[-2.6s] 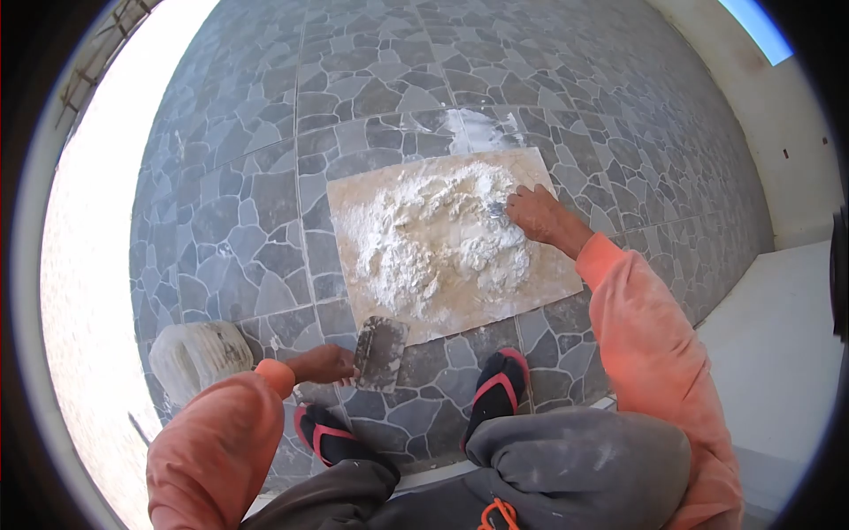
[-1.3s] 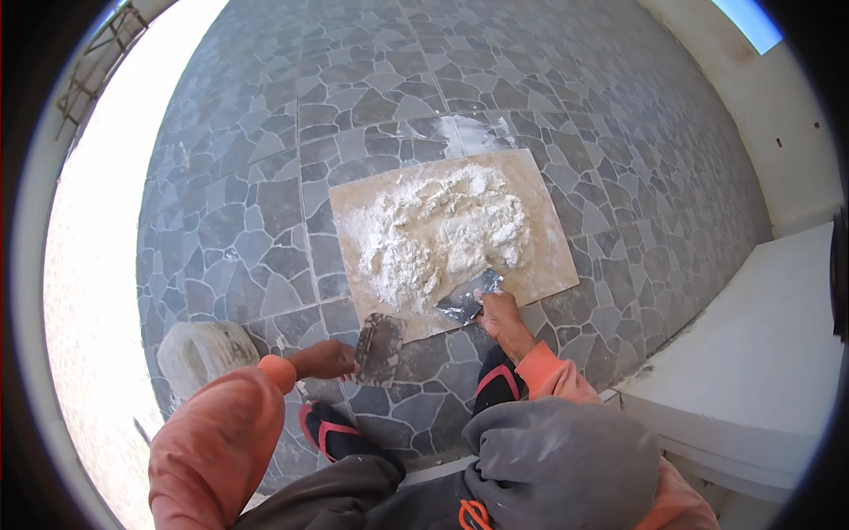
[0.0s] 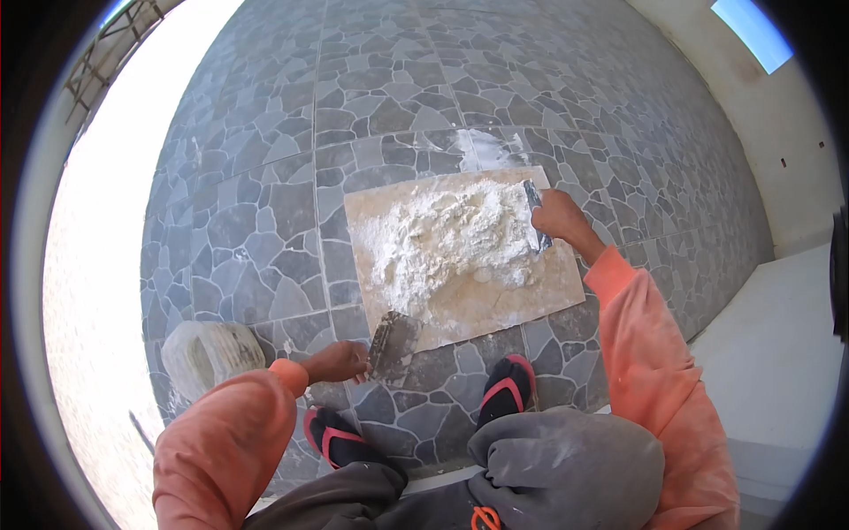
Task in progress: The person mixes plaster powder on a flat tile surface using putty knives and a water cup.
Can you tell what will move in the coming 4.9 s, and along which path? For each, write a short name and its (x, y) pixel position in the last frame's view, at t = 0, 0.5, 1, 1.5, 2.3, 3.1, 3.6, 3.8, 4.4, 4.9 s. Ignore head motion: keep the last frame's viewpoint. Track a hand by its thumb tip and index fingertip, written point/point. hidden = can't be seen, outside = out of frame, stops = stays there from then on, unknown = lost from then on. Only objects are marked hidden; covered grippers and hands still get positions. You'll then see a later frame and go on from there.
dull gray metal putty scraper: (393, 346) (407, 345) (457, 281) (554, 210) (547, 203) (529, 222) (524, 245) (534, 240) (532, 207) (492, 195)
shiny dark blue putty scraper: (536, 216) (520, 236) (509, 259) (551, 224) (555, 222) (583, 226) (536, 239) (533, 220) (556, 204) (538, 314)
left hand: (369, 366)/(362, 370) (397, 355)/(388, 351) (445, 296)/(437, 277) (543, 218)/(537, 209) (535, 221)/(528, 211) (485, 223)/(505, 217) (485, 234)/(502, 231) (491, 237)/(508, 231) (504, 208)/(512, 201) (468, 202)/(472, 191)
right hand: (539, 213)/(543, 213) (527, 228)/(524, 232) (522, 253)/(517, 255) (549, 223)/(542, 230) (564, 227)/(561, 232) (605, 247)/(602, 235) (565, 258)/(555, 248) (556, 234)/(546, 226) (561, 222)/(563, 219) (550, 312)/(545, 310)

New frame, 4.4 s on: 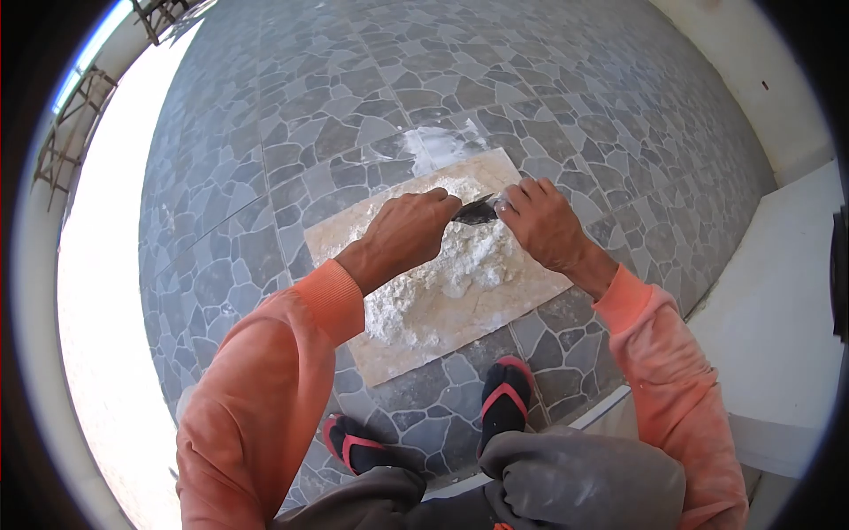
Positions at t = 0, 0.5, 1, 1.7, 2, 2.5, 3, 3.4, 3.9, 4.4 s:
dull gray metal putty scraper: (472, 211) (428, 208) (414, 219) (361, 255) (377, 275) (367, 262) (351, 273) (337, 271) (378, 269) (344, 273)
shiny dark blue putty scraper: (501, 200) (519, 314) (459, 298) (431, 276) (411, 285) (451, 287) (445, 292) (431, 283) (405, 286) (411, 296)
left hand: (440, 220)/(449, 210) (403, 222)/(407, 208) (389, 234)/(388, 221) (348, 261)/(342, 257) (368, 281)/(357, 272) (361, 285)/(353, 277) (341, 280)/(333, 272) (326, 275)/(319, 269) (370, 284)/(362, 274) (337, 278)/(329, 269)
right hand: (511, 219)/(514, 215) (530, 311)/(527, 308) (469, 294)/(465, 289) (439, 272)/(441, 268) (419, 281)/(419, 274) (462, 285)/(464, 281) (456, 283)/(453, 278) (438, 274)/(435, 267) (404, 278)/(403, 274) (434, 310)/(424, 293)

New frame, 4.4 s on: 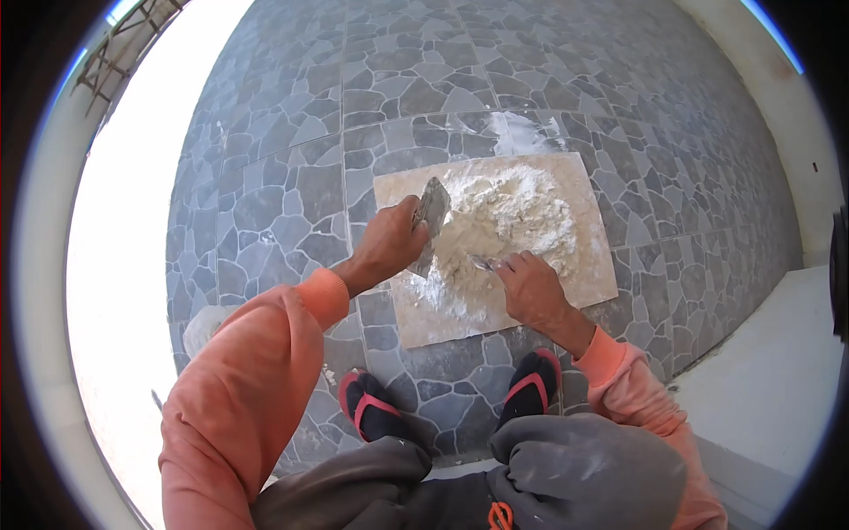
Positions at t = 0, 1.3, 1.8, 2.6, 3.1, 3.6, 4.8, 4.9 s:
dull gray metal putty scraper: (430, 223) (407, 232) (542, 231) (508, 170) (490, 176) (471, 185) (549, 217) (556, 226)
shiny dark blue putty scraper: (486, 264) (492, 275) (549, 239) (415, 325) (413, 289) (491, 278) (566, 236) (575, 225)
left hand: (422, 226)/(413, 215) (398, 230)/(387, 225) (531, 245)/(527, 234) (499, 190)/(493, 175) (481, 195)/(477, 177) (460, 201)/(457, 183) (531, 225)/(526, 221) (538, 232)/(531, 229)
right hand: (505, 282)/(498, 264) (510, 289)/(509, 281) (546, 236)/(539, 242) (429, 350)/(428, 335) (415, 313)/(420, 301) (500, 291)/(503, 286) (563, 260)/(566, 254) (563, 257)/(565, 251)

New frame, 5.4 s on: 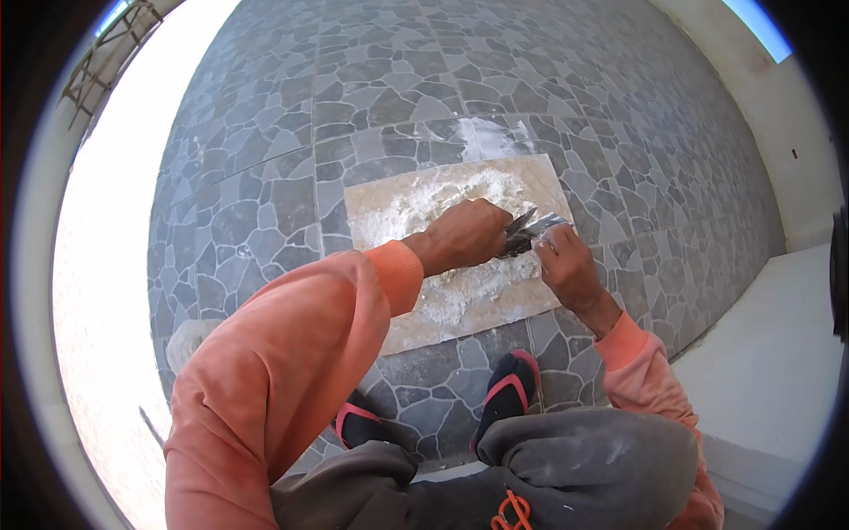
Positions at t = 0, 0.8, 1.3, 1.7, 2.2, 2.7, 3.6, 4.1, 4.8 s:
dull gray metal putty scraper: (517, 232) (488, 243) (493, 272) (482, 239) (513, 222) (487, 204) (536, 206) (504, 191) (522, 222)
shiny dark blue putty scraper: (544, 228) (560, 260) (509, 252) (511, 232) (551, 218) (540, 249) (526, 241) (515, 246) (537, 224)
left hand: (497, 234)/(495, 232) (445, 240)/(463, 236) (449, 269)/(464, 265) (446, 251)/(453, 238) (485, 222)/(491, 216) (473, 213)/(468, 202) (524, 234)/(514, 227) (493, 224)/(483, 214) (519, 253)/(511, 244)
right hand: (543, 258)/(543, 246) (587, 273)/(588, 262) (544, 271)/(534, 255) (541, 248)/(538, 241) (539, 250)/(540, 238) (556, 251)/(561, 245) (524, 248)/(525, 244) (530, 256)/(535, 253) (538, 237)/(538, 250)

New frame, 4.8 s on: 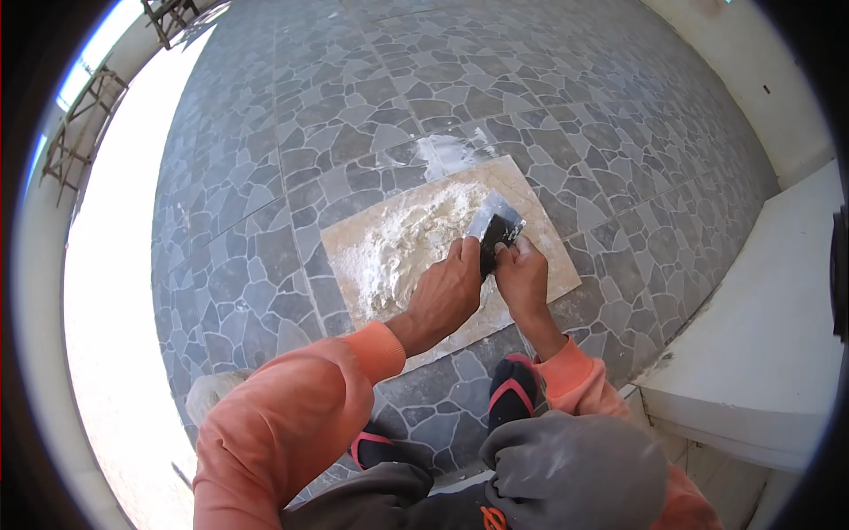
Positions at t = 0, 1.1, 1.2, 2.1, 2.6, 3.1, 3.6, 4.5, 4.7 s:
dull gray metal putty scraper: (474, 236) (439, 252) (440, 255) (448, 279) (397, 256) (466, 289) (442, 269) (430, 263) (443, 271)
shiny dark blue putty scraper: (496, 232) (523, 273) (517, 280) (477, 243) (495, 258) (499, 264) (482, 276) (507, 249) (482, 274)
left hand: (477, 267)/(467, 259) (409, 267)/(421, 263) (407, 273)/(423, 268) (413, 293)/(413, 281) (379, 245)/(377, 248) (449, 280)/(452, 290) (424, 259)/(424, 269) (417, 254)/(417, 263) (428, 259)/(434, 271)
right hand: (499, 244)/(503, 257) (562, 297)/(547, 278) (558, 303)/(542, 284) (503, 254)/(498, 241) (507, 245)/(502, 248) (498, 250)/(493, 259) (487, 260)/(478, 274) (529, 279)/(528, 268) (511, 299)/(494, 274)

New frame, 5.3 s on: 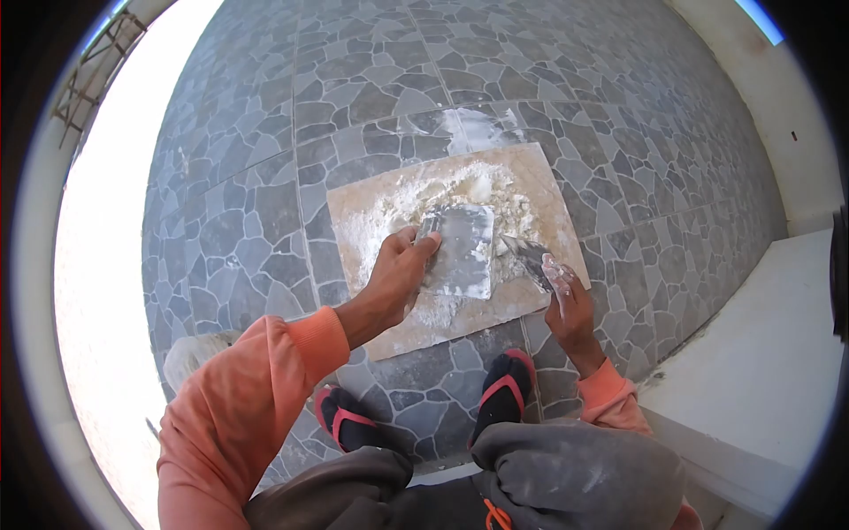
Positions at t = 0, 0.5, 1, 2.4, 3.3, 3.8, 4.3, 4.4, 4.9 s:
dull gray metal putty scraper: (458, 250) (445, 236) (454, 277) (371, 211) (353, 366) (364, 387) (375, 393) stops
shiny dark blue putty scraper: (533, 262) (495, 307) (491, 241) (468, 301) (394, 268) (403, 268) (430, 266) (411, 249) (448, 260)
left hand: (437, 238)/(439, 241) (429, 225)/(420, 225) (438, 250)/(423, 241) (340, 207)/(343, 199) (329, 368)/(331, 365) (338, 389)/(348, 382) (346, 395)/(356, 388) stops
right hand: (556, 292)/(547, 269) (528, 339)/(513, 312) (528, 270)/(521, 254) (490, 316)/(479, 299) (432, 277)/(417, 270) (433, 274)/(424, 270) (453, 275)/(443, 272) (445, 258)/(436, 254) (475, 256)/(471, 260)

